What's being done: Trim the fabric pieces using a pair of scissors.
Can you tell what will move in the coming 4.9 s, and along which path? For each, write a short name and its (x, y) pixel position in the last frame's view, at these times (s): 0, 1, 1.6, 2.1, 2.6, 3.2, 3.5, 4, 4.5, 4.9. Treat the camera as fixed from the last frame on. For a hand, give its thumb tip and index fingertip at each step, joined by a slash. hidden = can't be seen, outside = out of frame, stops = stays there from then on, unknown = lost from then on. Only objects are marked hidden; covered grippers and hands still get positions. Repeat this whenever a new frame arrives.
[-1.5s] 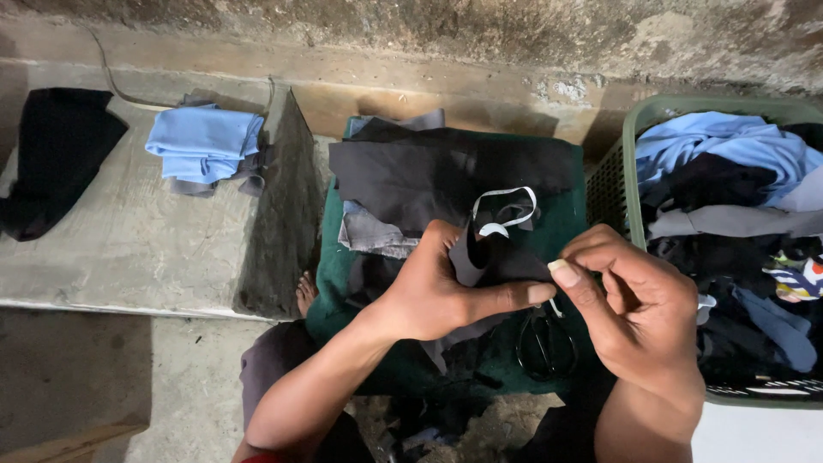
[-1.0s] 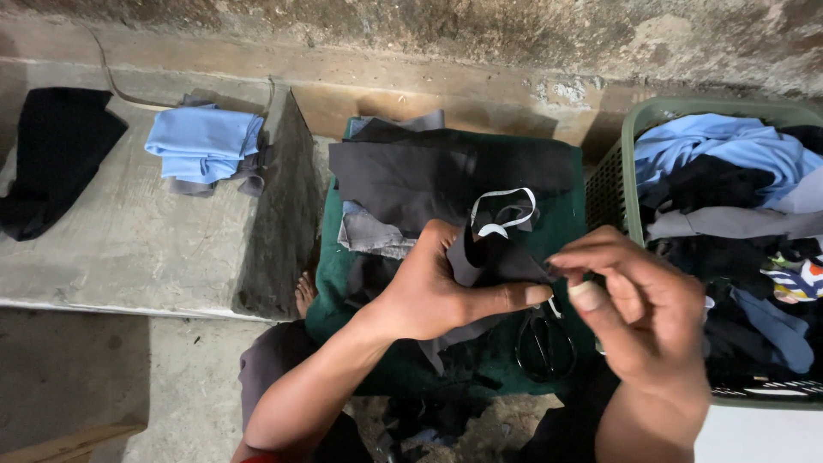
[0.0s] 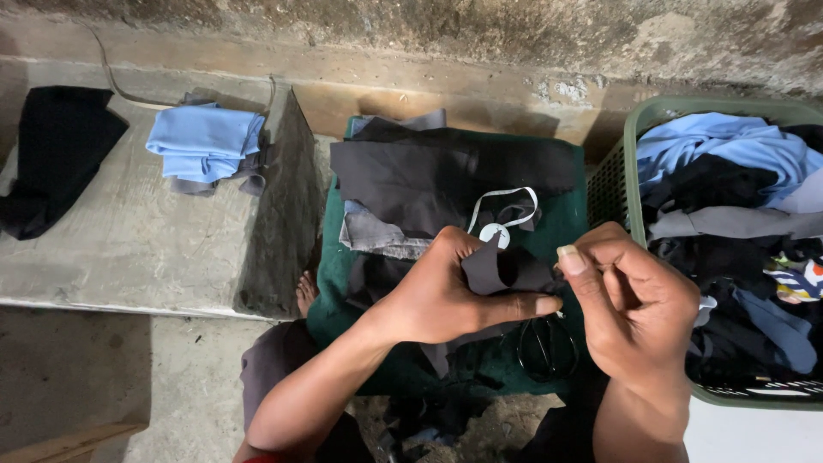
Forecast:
dark gray fabric piece: (502, 275) (487, 294) (490, 287) (490, 290) (493, 287) (497, 282) (496, 269) stops
left hand: (553, 307)/(480, 301) (525, 275)/(449, 276) (520, 264)/(448, 275) (525, 269)/(461, 282) (525, 268)/(465, 283) (512, 261)/(483, 277) (540, 305)/(529, 271) (545, 306)/(546, 264) (547, 303)/(551, 264) (541, 300)/(544, 256)
right hand: (567, 254)/(580, 289) (585, 272)/(579, 300) (566, 293)/(574, 303) (566, 293)/(557, 251) (557, 279)/(556, 277) (576, 271)/(584, 284) (571, 262)/(583, 281) (571, 249)/(580, 267) (593, 270)/(593, 248) (558, 292)/(557, 280)

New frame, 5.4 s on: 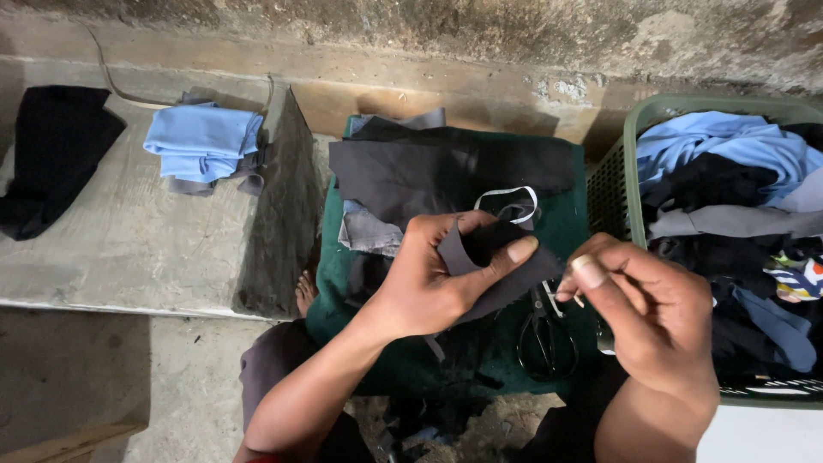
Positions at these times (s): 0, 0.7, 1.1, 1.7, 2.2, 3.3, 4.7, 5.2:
left hand: (528, 246)/(482, 274) (526, 242)/(497, 270) (523, 236)/(468, 266) (513, 220)/(464, 252) (511, 226)/(515, 213) (517, 225)/(491, 252) (513, 229)/(499, 232) (519, 235)/(507, 236)
right hand: (584, 268)/(577, 292) (571, 276)/(565, 259) (566, 268)/(572, 288) (568, 273)/(570, 257) (539, 287)/(538, 262) (553, 269)/(549, 262) (565, 262)/(564, 234) (571, 244)/(569, 259)

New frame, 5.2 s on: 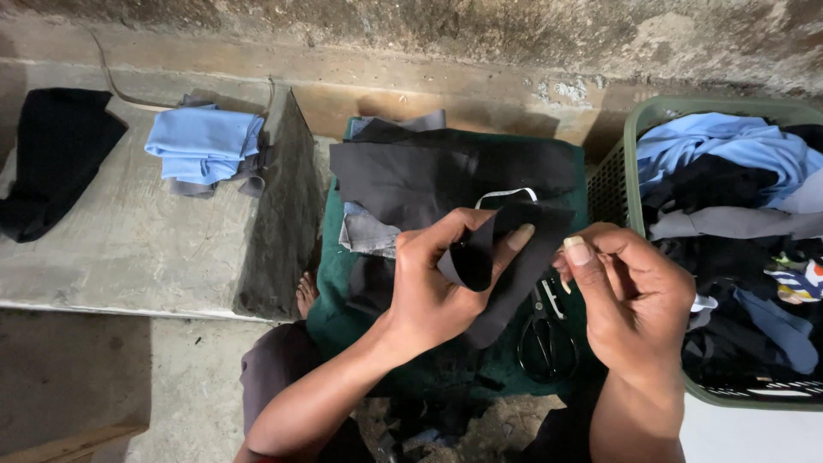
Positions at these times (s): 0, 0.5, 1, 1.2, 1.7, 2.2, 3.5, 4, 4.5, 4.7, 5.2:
dark gray fabric piece: (514, 268) (503, 263) (496, 257) (506, 280) (496, 279) (487, 298) (492, 266) (494, 262) (500, 258) (508, 262) (516, 263)
left hand: (519, 237)/(507, 238) (507, 227)/(496, 226) (498, 211)/(484, 225) (523, 232)/(480, 263) (512, 231)/(506, 248) (529, 264)/(465, 285) (471, 188)/(424, 234) (453, 187)/(405, 243) (452, 199)/(397, 255) (455, 207)/(406, 265) (460, 224)/(422, 281)
right hand: (571, 246)/(569, 260) (591, 241)/(586, 262) (584, 233)/(595, 201) (577, 255)/(575, 224) (574, 274)/(586, 285) (564, 263)/(573, 281) (567, 272)/(574, 274) (580, 257)/(581, 234) (602, 242)/(609, 212) (614, 246)/(631, 212) (641, 243)/(668, 213)

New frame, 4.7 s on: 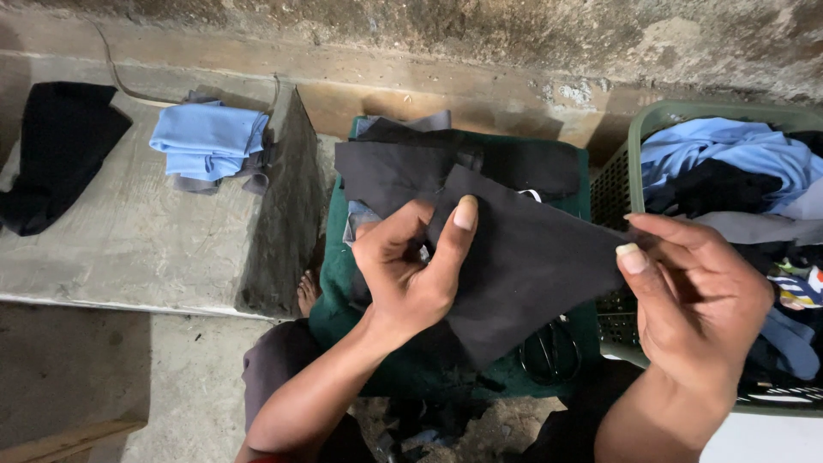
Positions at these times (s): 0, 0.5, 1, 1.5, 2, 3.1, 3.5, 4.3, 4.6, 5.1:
dark gray fabric piece: (517, 264) (525, 264) (521, 264) (519, 287) (521, 296) (517, 288) (505, 280) (506, 269) (498, 256) (491, 249)
left hand: (467, 207)/(416, 265) (472, 225)/(431, 281) (462, 215)/(446, 257) (493, 228)/(481, 256) (528, 254)/(505, 276) (523, 245)/(515, 244) (487, 220)/(438, 228) (542, 284)/(509, 170) (524, 271)/(473, 148) (515, 265)/(452, 142)
right hand: (622, 249)/(639, 216) (649, 247)/(677, 217) (630, 259)/(657, 227) (587, 305)/(582, 268) (579, 285)/(574, 280) (568, 296)/(569, 269) (551, 298)/(566, 276) (571, 310)/(584, 289) (582, 330)/(591, 300) (609, 311)/(591, 305)

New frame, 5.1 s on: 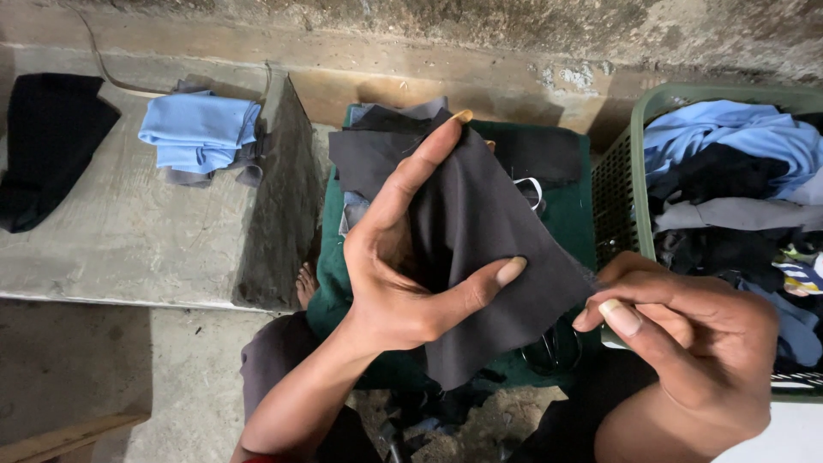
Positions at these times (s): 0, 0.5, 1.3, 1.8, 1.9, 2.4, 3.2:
dark gray fabric piece: (489, 244) (490, 244) (469, 223) (452, 205) (448, 208) (478, 226) (480, 229)
small thread snips: hidden hidden (556, 286) (556, 286) (554, 286) (603, 233) (578, 197)
left hand: (514, 262)/(446, 131) (516, 264)/(449, 132) (498, 241)/(420, 111) (484, 219)/(380, 88) (483, 224)/(376, 90) (497, 232)/(424, 102) (487, 180)/(467, 164)
right hand: (612, 307)/(593, 300) (609, 303)/(596, 303) (611, 222)/(594, 224) (546, 268)/(556, 268) (542, 269)/(553, 260) (611, 217)/(610, 217) (530, 188)/(536, 187)

